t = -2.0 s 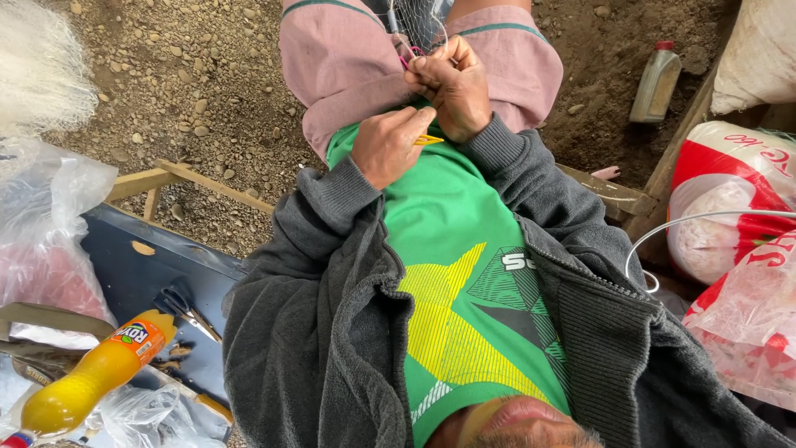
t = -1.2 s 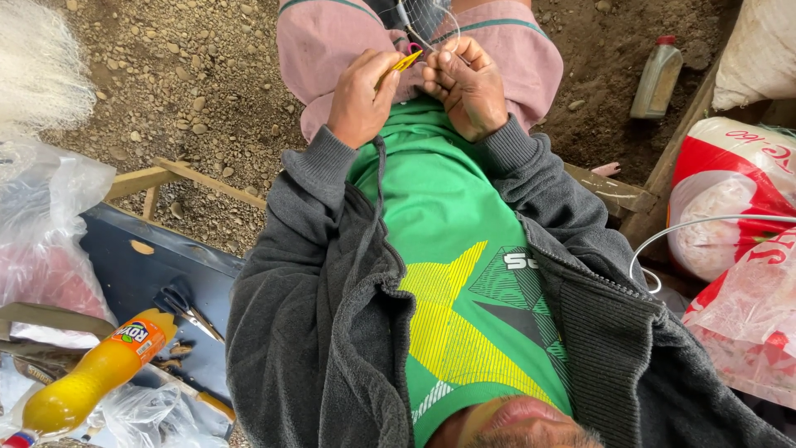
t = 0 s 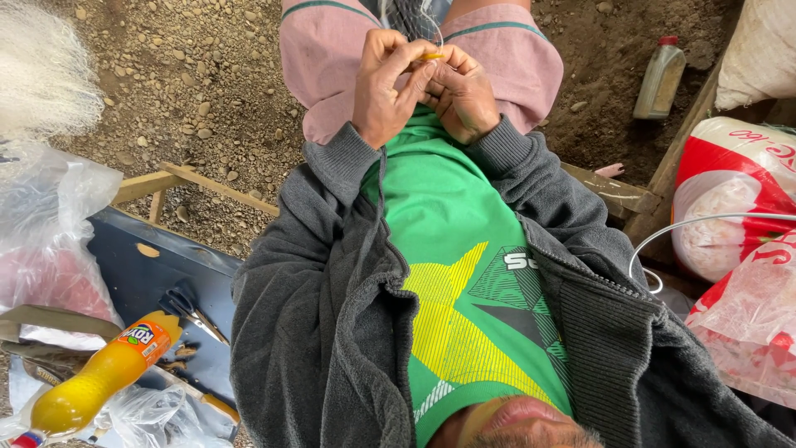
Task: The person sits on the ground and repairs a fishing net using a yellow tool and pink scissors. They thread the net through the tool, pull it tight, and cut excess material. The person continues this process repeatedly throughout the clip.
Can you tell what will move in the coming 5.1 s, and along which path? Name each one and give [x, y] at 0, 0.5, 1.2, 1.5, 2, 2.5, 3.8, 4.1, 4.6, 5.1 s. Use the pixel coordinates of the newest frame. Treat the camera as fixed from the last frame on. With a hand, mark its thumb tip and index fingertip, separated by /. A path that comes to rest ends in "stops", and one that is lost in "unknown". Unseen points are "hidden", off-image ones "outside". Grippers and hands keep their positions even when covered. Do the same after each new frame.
yellow netting needle: [425, 57] [366, 66] [389, 84] [398, 107] [351, 87] [368, 109] [416, 55] [420, 55] stops
left hand: [432, 62]/[432, 42] [365, 70]/[370, 53] [421, 95]/[422, 80] [415, 122]/[430, 121] [349, 98]/[360, 89] [379, 111]/[374, 97] [407, 57]/[416, 51] [415, 55]/[417, 51] [432, 63]/[432, 41] [412, 67]/[426, 36]

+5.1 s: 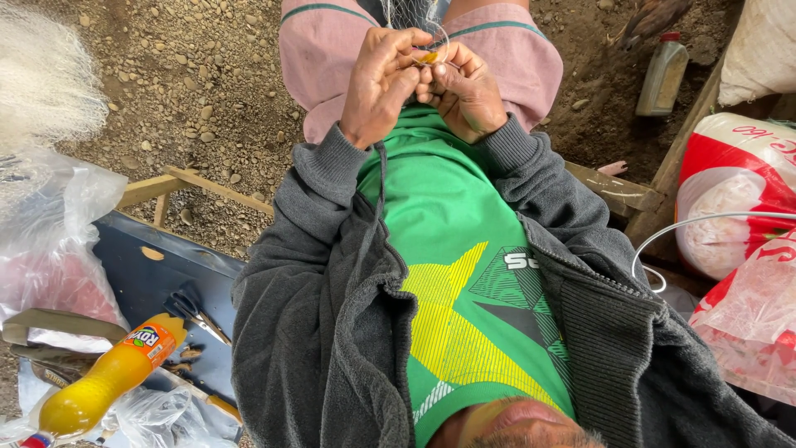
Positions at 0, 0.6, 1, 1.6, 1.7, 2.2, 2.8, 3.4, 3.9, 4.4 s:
yellow netting needle: [425, 59] [352, 70] [361, 76] [409, 134] [395, 124] [409, 99] [369, 132] [374, 117] [362, 127] [351, 124]
left hand: [412, 70]/[426, 39] [349, 75]/[355, 57] [394, 78]/[392, 67] [419, 143]/[440, 143] [410, 132]/[429, 125] [433, 102]/[441, 97] [361, 133]/[379, 127] [397, 115]/[396, 100] [385, 117]/[394, 116] [375, 114]/[385, 112]
right hand: [435, 67]/[437, 64] [430, 66]/[436, 64] [432, 64]/[437, 61] [438, 56]/[442, 56] [438, 55]/[442, 55] [438, 58]/[442, 57] [436, 59]/[437, 59] [438, 55]/[441, 57] [441, 51]/[443, 55] [438, 46]/[444, 49]

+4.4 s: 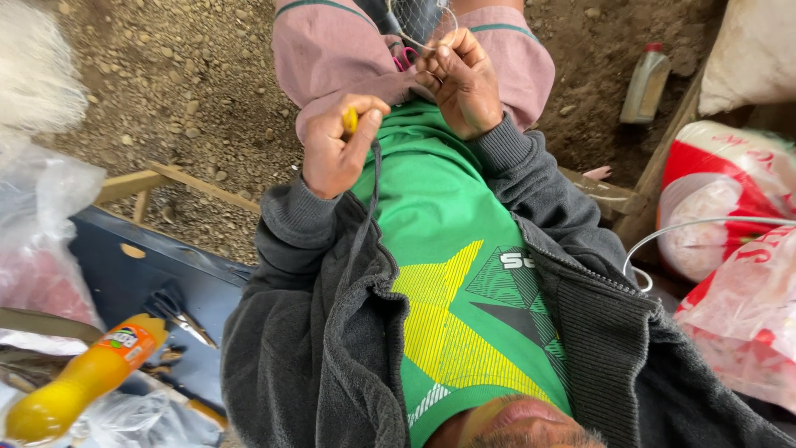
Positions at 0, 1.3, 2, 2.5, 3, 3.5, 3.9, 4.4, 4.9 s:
yellow netting needle: [351, 121] [372, 100] [404, 81] [403, 78] [404, 74] [394, 64] [434, 73] [366, 84] [351, 78]
fishing net with white cord: [424, 22] [455, 25] [436, 39] [432, 39] [429, 40] [423, 37] [424, 35] [423, 50] [426, 49]
left hand: [375, 112]/[385, 110] [373, 103]/[380, 73] [399, 85]/[404, 73] [395, 81]/[395, 79] [398, 77]/[397, 74] [394, 68]/[395, 58] [434, 70]/[434, 49] [357, 77]/[367, 63] [376, 74]/[377, 77]
right hand: [439, 48]/[444, 50] [459, 45]/[468, 43] [441, 65]/[453, 59] [438, 67]/[450, 60] [436, 67]/[448, 60] [428, 69]/[439, 62] [425, 80]/[437, 64] [427, 73]/[436, 70] [428, 72]/[439, 69]

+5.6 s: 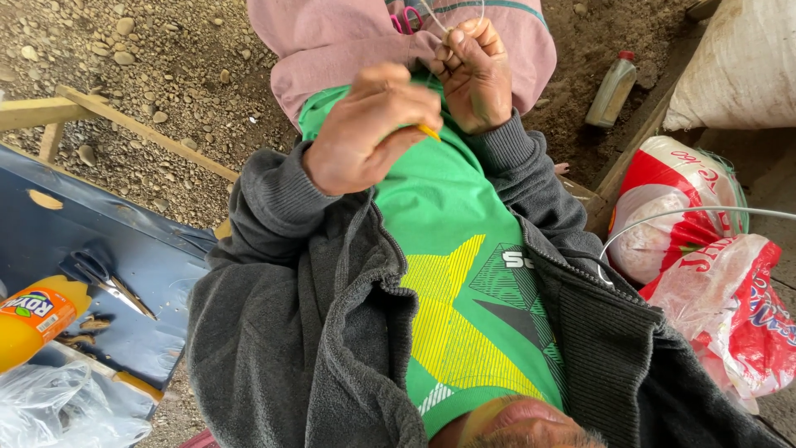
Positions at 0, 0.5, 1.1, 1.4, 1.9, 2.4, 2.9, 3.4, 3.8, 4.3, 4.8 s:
yellow netting needle: [423, 129] [402, 91] [436, 135] [438, 137] [369, 91] [374, 83] [390, 45] [398, 43] [399, 36] [402, 36] [403, 42]
fishing net with white cord: [454, 12] [459, 13] [435, 21] [438, 20] [457, 15] [461, 14] [458, 25] [457, 27] [452, 27] [457, 24] [449, 24]
left hand: [430, 126]/[436, 122] [408, 98]/[409, 83] [423, 129]/[437, 124] [421, 131]/[438, 132] [392, 86]/[402, 86] [400, 84]/[408, 73] [431, 38]/[438, 42] [442, 47]/[440, 50] [438, 51]/[433, 54] [436, 51]/[427, 56] [430, 57]/[426, 58]
right hand: [454, 32]/[465, 34] [459, 31]/[468, 34] [434, 50]/[449, 48] [437, 46]/[450, 47] [493, 17]/[481, 17] [473, 26]/[484, 26] [452, 48]/[469, 45] [445, 56]/[469, 50] [439, 59]/[464, 51] [442, 48]/[472, 50] [438, 54]/[465, 54]

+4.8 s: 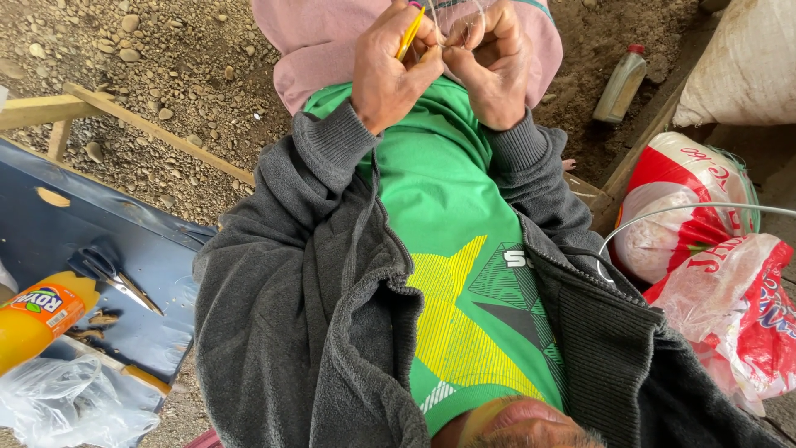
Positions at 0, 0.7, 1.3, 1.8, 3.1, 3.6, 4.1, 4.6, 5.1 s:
yellow netting needle: [409, 35] [408, 22] [418, 47] [424, 33] [390, 22] [428, 25] [433, 25] [437, 37] [418, 45]
fishing net with white cord: [456, 16] [464, 10] [463, 10] [465, 10] [473, 9] [474, 11] [467, 9] [467, 5] [462, 14]
left hand: [437, 50]/[433, 52] [419, 34]/[435, 20] [423, 52]/[441, 57] [418, 39]/[433, 19] [416, 20]/[419, 16] [406, 18]/[424, 18] [422, 25]/[430, 16] [468, 52]/[470, 46] [429, 56]/[449, 55]
right hand: [445, 47]/[473, 47] [454, 40]/[485, 40] [459, 34]/[485, 36] [460, 38]/[485, 37] [460, 49]/[490, 43] [457, 47]/[488, 42] [457, 52]/[485, 40] [454, 50]/[479, 46] [447, 50]/[479, 43]

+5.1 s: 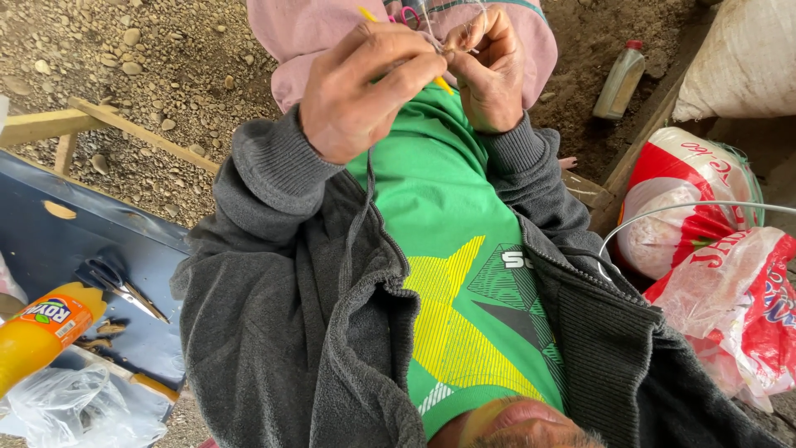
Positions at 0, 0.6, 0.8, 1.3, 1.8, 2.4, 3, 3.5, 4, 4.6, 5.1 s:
yellow netting needle: [408, 51] [371, 45] [415, 100] [370, 101] [403, 113] [424, 130] [347, 68] [339, 65] outside [338, 27] outside
fishing net with white cord: [454, 17] [455, 15] [450, 16] [460, 9] [445, 10] [420, 2] outside outside outside outside outside
left hand: [420, 62]/[440, 60] [442, 73]/[437, 73] [445, 108]/[458, 115] [365, 112]/[382, 104] [415, 115]/[424, 104] [420, 129]/[428, 124] [362, 59]/[371, 57] [381, 68]/[386, 69] outside outside outside
right hand: [441, 54]/[473, 46] [446, 49]/[476, 41] [447, 50]/[476, 44] [457, 46]/[479, 43] [448, 57]/[470, 46] [431, 64]/[430, 45] [442, 34]/[451, 46] [457, 46]/[457, 58] [468, 47]/[466, 54] [484, 36]/[469, 46] [519, 46]/[505, 58]

